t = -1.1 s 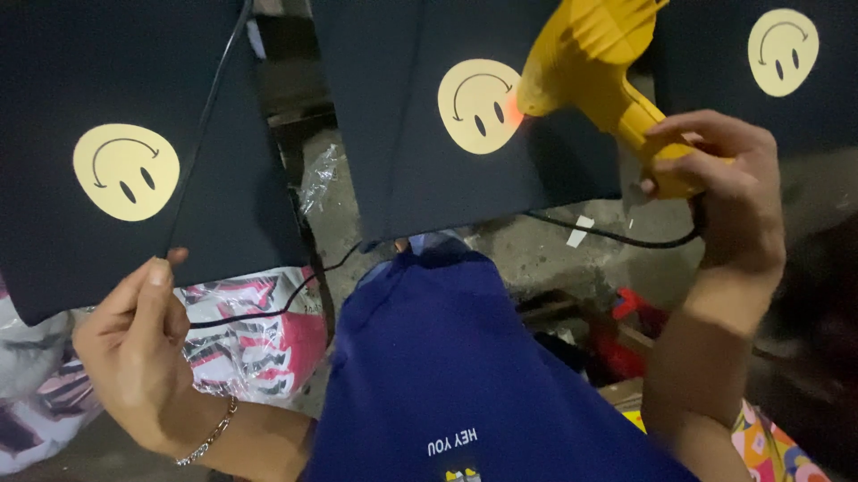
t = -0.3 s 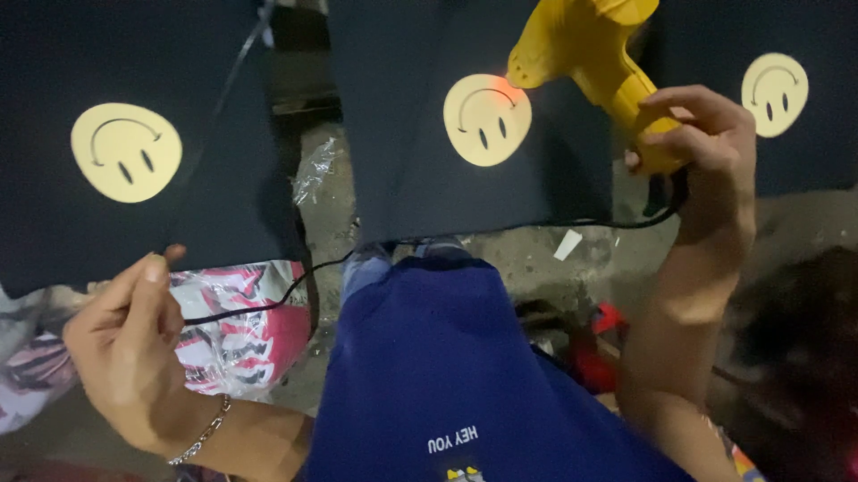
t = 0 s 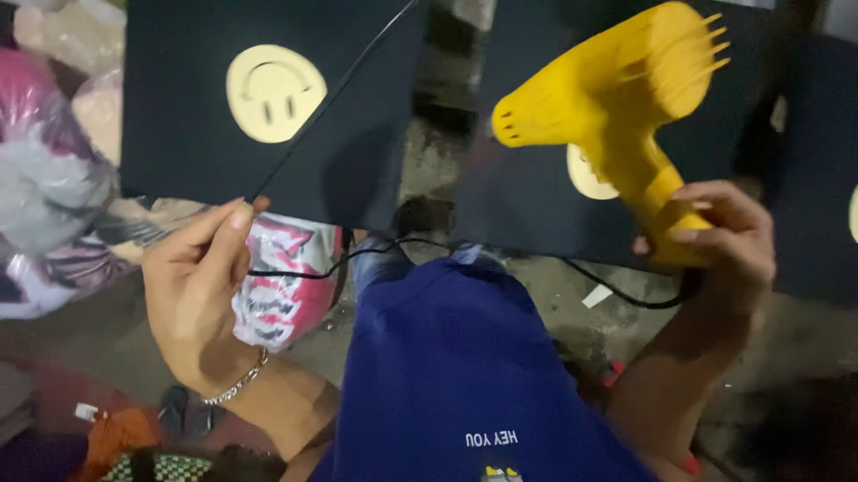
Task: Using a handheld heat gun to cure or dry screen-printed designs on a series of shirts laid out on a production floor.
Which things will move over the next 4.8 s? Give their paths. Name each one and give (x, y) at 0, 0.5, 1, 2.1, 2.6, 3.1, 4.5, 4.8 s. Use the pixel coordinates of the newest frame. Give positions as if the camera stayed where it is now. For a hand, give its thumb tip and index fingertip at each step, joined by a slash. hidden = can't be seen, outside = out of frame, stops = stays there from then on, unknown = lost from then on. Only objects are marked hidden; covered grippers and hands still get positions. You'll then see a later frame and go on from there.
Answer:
yellow heat gun: (619, 104) (176, 49) (108, 10) (93, 5) (127, 80) (85, 55) outside (162, 35)
black power cord: (255, 198) outside outside outside outside outside outside outside
left hand: (247, 206)/(249, 246) outside outside outside outside outside outside outside
right hand: (683, 237)/(676, 207) (249, 161)/(243, 135) (181, 134)/(184, 109) (176, 119)/(173, 95) (202, 182)/(195, 163) (165, 162)/(162, 140) (183, 99)/(177, 76) (228, 134)/(233, 112)

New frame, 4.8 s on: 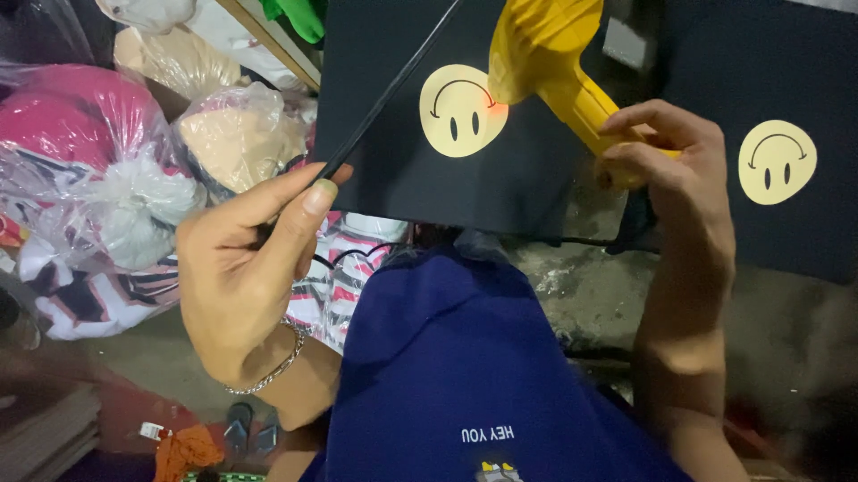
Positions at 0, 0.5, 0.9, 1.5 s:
yellow heat gun: (547, 60) (540, 53) (535, 109) outside
black power cord: (327, 174) (324, 175) (341, 166) (452, 198)
left hand: (319, 193)/(323, 163) (315, 194)/(313, 163) (332, 186)/(337, 158) (438, 211)/(450, 210)
right hand: (606, 151)/(599, 130) (598, 157)/(595, 134) (610, 202)/(604, 185) outside

